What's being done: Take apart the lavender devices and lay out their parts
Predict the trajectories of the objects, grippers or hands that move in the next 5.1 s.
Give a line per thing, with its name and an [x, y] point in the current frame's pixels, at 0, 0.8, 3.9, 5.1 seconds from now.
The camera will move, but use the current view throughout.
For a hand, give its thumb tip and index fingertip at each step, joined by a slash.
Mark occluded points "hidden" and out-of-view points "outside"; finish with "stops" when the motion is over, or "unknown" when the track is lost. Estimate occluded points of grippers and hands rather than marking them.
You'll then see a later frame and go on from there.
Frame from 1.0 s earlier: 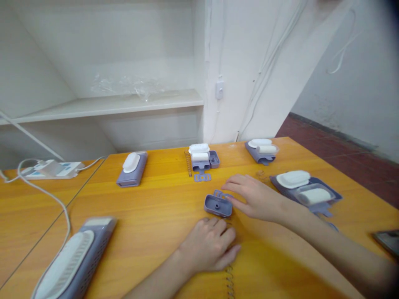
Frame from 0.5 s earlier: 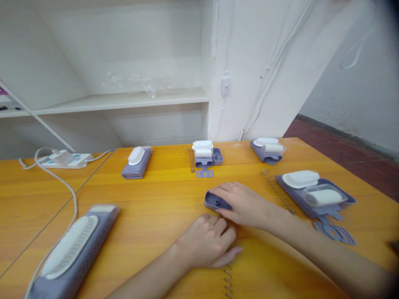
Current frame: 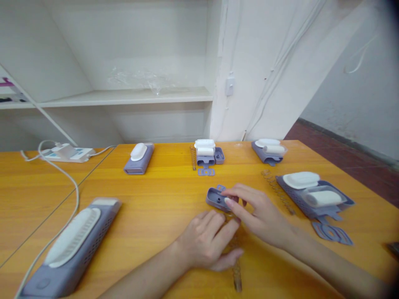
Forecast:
thin metal coil spring: [236, 269] hidden [254, 156] [254, 156]
lavender hollow end cap: [220, 200] [220, 198] [285, 153] [285, 153]
left hand: [237, 248]/[236, 221] [227, 231]/[226, 207] [236, 244]/[223, 240] [235, 244]/[224, 240]
right hand: [229, 202]/[220, 197] [245, 135]/[250, 133] [296, 134]/[296, 134] [266, 167]/[257, 162]

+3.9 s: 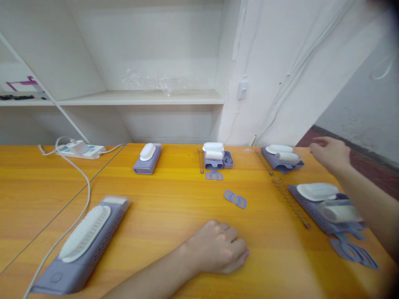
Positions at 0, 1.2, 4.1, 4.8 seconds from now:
flat lavender slotted plate: [235, 199] [235, 199] [290, 178] [291, 179]
right hand: [313, 142]/[312, 142] [279, 175]/[268, 169] [302, 177]/[290, 182] [296, 173]/[292, 174]

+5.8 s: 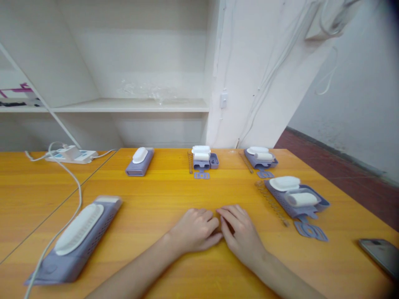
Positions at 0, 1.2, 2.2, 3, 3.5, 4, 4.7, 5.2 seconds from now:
lavender device with white brush: [79, 237] hidden [197, 199] [196, 199] [196, 200] [190, 193] [189, 193] [191, 195]
clear plastic cap: [108, 199] hidden [214, 197] [217, 201] [218, 201] [222, 195] [220, 192] [219, 193]
white lint roller: hidden hidden hidden [216, 201] [216, 201] [209, 191] [208, 191] [210, 194]
right hand: [226, 219]/[217, 213] [221, 221]/[213, 215] [210, 203]/[206, 185] [209, 216]/[207, 187] [212, 216]/[209, 188] [215, 208]/[217, 184] [217, 203]/[219, 180] [214, 209]/[214, 184]

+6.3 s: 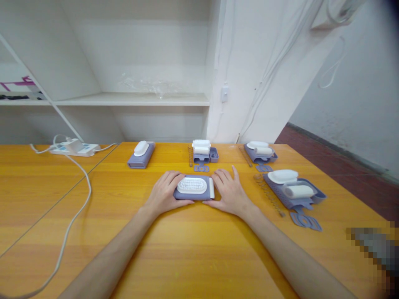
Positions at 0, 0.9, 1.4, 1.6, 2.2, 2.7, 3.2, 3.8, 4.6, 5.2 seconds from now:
white lint roller: [211, 188] [212, 192] [212, 193] [212, 192] [211, 192] [210, 186] [212, 184] [231, 178] [234, 180] [234, 176]
right hand: [205, 202]/[210, 179] [207, 206]/[211, 185] [206, 207]/[211, 184] [205, 208]/[210, 184] [204, 207]/[213, 188] [204, 200]/[211, 181] [214, 188]/[214, 178] [228, 179]/[234, 170] [238, 174]/[233, 171] [232, 174]/[235, 162]

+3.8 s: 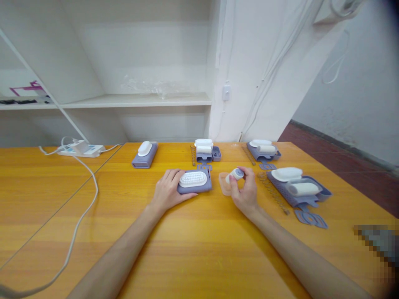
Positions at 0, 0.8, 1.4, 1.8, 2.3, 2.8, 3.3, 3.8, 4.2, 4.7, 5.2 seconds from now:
clear plastic cap: [224, 184] [224, 184] [224, 184] [224, 184] [224, 183] [227, 180] [230, 175] [238, 182] stops
white lint roller: [234, 175] [237, 178] [237, 174] [229, 177] [227, 180] [225, 177] [231, 176] [237, 181] stops
left hand: [194, 193]/[187, 172] [195, 193]/[187, 173] [194, 193]/[187, 174] [195, 192]/[187, 174] [195, 192]/[187, 174] [194, 192]/[186, 174] [194, 196]/[189, 174] [196, 201]/[192, 177] stops
right hand: [231, 177]/[237, 168] [241, 172]/[236, 169] [235, 172]/[238, 161] [224, 177]/[226, 168] [225, 177]/[224, 173] [224, 178]/[224, 179] [229, 175]/[230, 174] [208, 197]/[212, 176] [207, 199]/[210, 179] [207, 196]/[208, 176] [207, 194]/[206, 175]

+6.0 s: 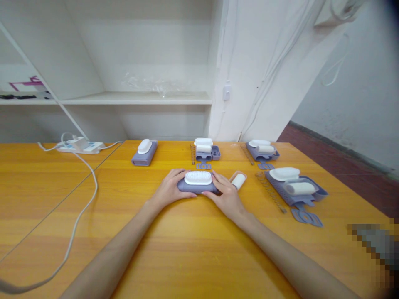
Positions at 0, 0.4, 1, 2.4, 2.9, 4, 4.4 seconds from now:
left hand: [194, 197]/[192, 172] [194, 196]/[192, 173] [195, 190]/[192, 174] [193, 182]/[191, 175] [193, 184]/[193, 178] [197, 186]/[191, 172] [197, 187]/[191, 176]

